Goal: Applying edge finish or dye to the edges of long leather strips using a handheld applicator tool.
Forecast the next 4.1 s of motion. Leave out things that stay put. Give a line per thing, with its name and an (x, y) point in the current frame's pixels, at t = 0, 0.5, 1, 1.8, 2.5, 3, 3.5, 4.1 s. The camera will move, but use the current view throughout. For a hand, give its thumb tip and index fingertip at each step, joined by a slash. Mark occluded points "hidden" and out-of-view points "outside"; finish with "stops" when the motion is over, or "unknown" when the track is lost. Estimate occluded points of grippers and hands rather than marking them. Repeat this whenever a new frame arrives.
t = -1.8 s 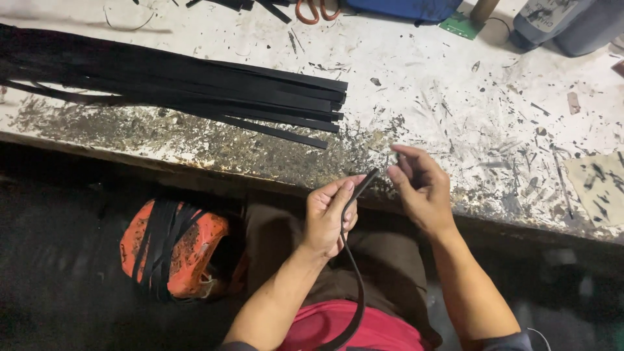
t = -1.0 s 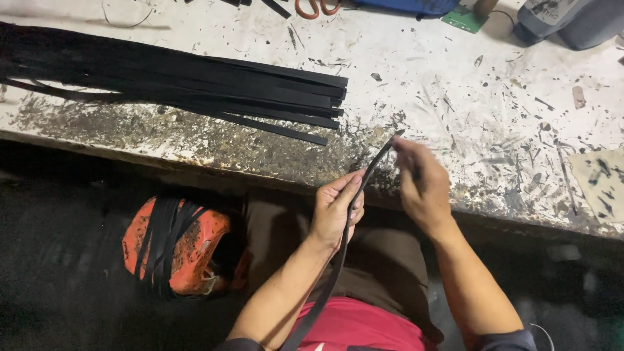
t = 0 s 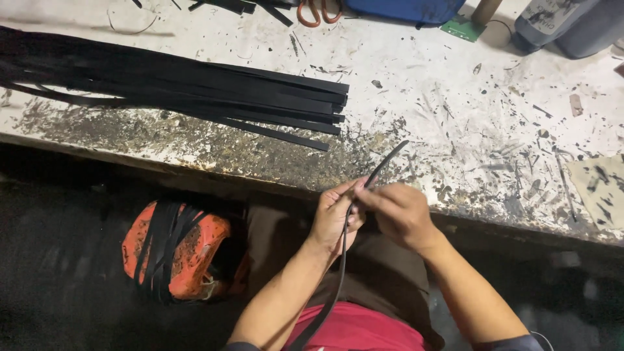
long black leather strip: (344, 242) (346, 239) (347, 241) (342, 235) (342, 234) (343, 236) (350, 226) (346, 233)
right hand: (382, 194)/(368, 185) (376, 201)/(361, 197) (381, 169)/(371, 154) (376, 207)/(362, 188) (373, 206)/(361, 189) (373, 210)/(356, 197) (386, 163)/(380, 158) (372, 215)/(359, 203)

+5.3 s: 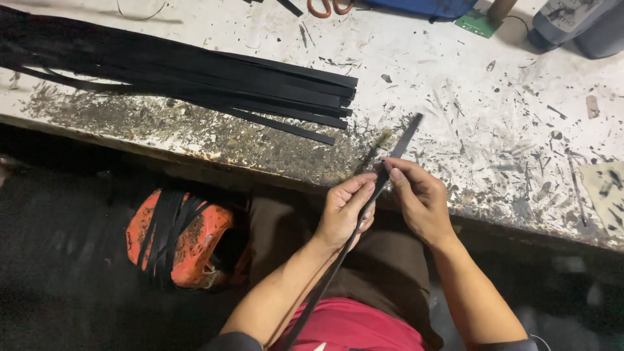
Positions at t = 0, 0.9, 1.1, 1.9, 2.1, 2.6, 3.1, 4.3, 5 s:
long black leather strip: (359, 226) (354, 220) (353, 220) (359, 218) (366, 212) (364, 209) (364, 211) (373, 191) (376, 191)
small dark edge applicator tool: (409, 183) (408, 197) (408, 196) (406, 189) (428, 163) (414, 189) hidden hidden hidden
right hand: (395, 168)/(384, 155) (391, 186)/(382, 171) (375, 211)/(363, 198) (389, 173)/(379, 162) (410, 144)/(399, 142) (388, 189)/(379, 173) (392, 186)/(385, 172) (369, 203)/(361, 194) (397, 176)/(390, 168)

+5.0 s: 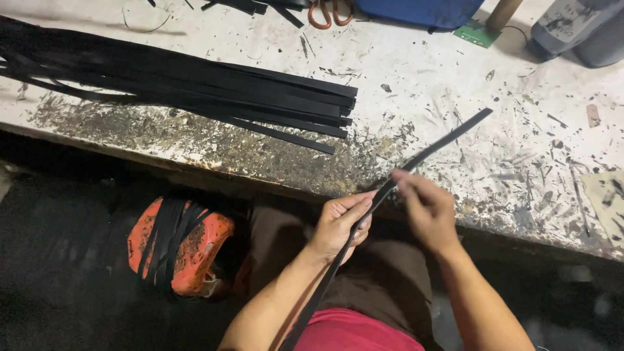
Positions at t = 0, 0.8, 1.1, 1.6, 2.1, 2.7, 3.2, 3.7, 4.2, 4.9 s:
long black leather strip: (375, 203) (377, 200) (381, 196) (388, 198) (385, 196) (387, 191) (389, 192) (383, 188) (391, 187) (395, 183)
small dark edge applicator tool: hidden hidden hidden (415, 166) (412, 192) (415, 194) (417, 196) (414, 192) (422, 187) (427, 189)
right hand: (396, 188)/(389, 180) (368, 216)/(362, 209) (374, 213)/(367, 205) (406, 178)/(400, 170) (398, 180)/(391, 176) (375, 216)/(366, 200) (396, 191)/(391, 175) (390, 184)/(384, 176) (404, 172)/(399, 164) (401, 185)/(395, 171)

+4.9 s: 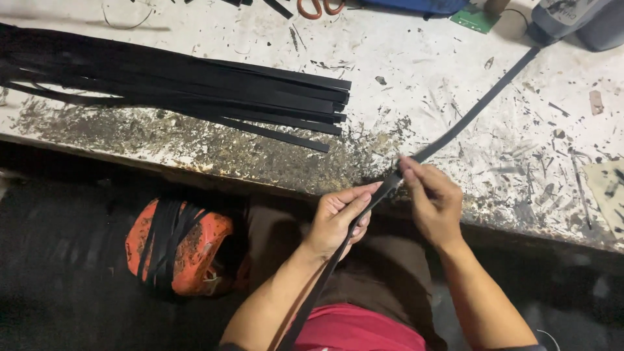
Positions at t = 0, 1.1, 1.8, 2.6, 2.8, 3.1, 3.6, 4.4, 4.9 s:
long black leather strip: (392, 181) (390, 185) (405, 170) (398, 156) (416, 169) (410, 154) (403, 132) (413, 130) (407, 128)
small dark edge applicator tool: (425, 187) hidden (419, 204) hidden hidden hidden hidden (420, 200) (421, 202)
left hand: (370, 197)/(379, 190) (368, 206)/(375, 196) (371, 206)/(379, 196) (368, 219)/(377, 200) (367, 216)/(378, 199) (367, 217)/(379, 196) (373, 208)/(383, 198) (374, 205)/(383, 192) (369, 217)/(381, 206)
right hand: (398, 183)/(391, 169) (376, 216)/(367, 207) (392, 191)/(383, 181) (373, 228)/(363, 211) (383, 215)/(374, 198) (380, 217)/(370, 203) (380, 212)/(372, 202) (395, 188)/(386, 180) (385, 211)/(376, 203)

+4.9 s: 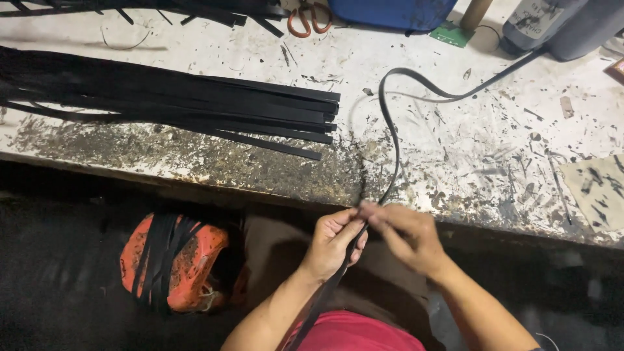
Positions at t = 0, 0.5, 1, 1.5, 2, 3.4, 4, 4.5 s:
long black leather strip: (393, 132) (374, 132) (373, 129) (385, 116) (381, 113) (383, 103) (378, 103) (383, 102)
small dark edge applicator tool: (409, 200) (410, 202) (412, 203) (410, 199) (413, 197) (420, 191) (413, 191) (415, 198)
right hand: (376, 210)/(367, 203) (369, 218)/(359, 205) (381, 196)/(372, 188) (385, 184)/(375, 179) (385, 193)/(375, 183) (393, 182)/(386, 178) (390, 186)/(380, 176) (395, 187)/(386, 180)

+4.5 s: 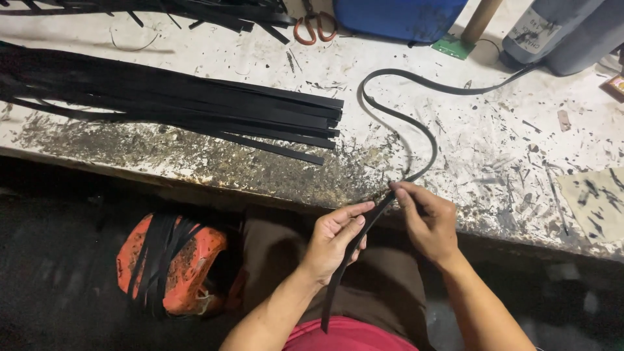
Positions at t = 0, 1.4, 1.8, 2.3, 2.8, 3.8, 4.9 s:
long black leather strip: (388, 111) (395, 111) (397, 114) (397, 116) (397, 115) (412, 112) (412, 112)
small dark edge applicator tool: (417, 206) (420, 200) (394, 221) (388, 225) (390, 209) (384, 225) (377, 243)
left hand: (364, 217)/(373, 207) (365, 214)/(374, 206) (360, 210)/(369, 204) (362, 211)/(372, 201) (362, 206)/(372, 202) (358, 210)/(364, 206) (354, 203)/(361, 203)
right hand: (398, 194)/(389, 187) (403, 187)/(396, 179) (374, 208)/(366, 196) (371, 219)/(365, 203) (375, 207)/(367, 192) (368, 225)/(363, 206) (358, 237)/(350, 222)

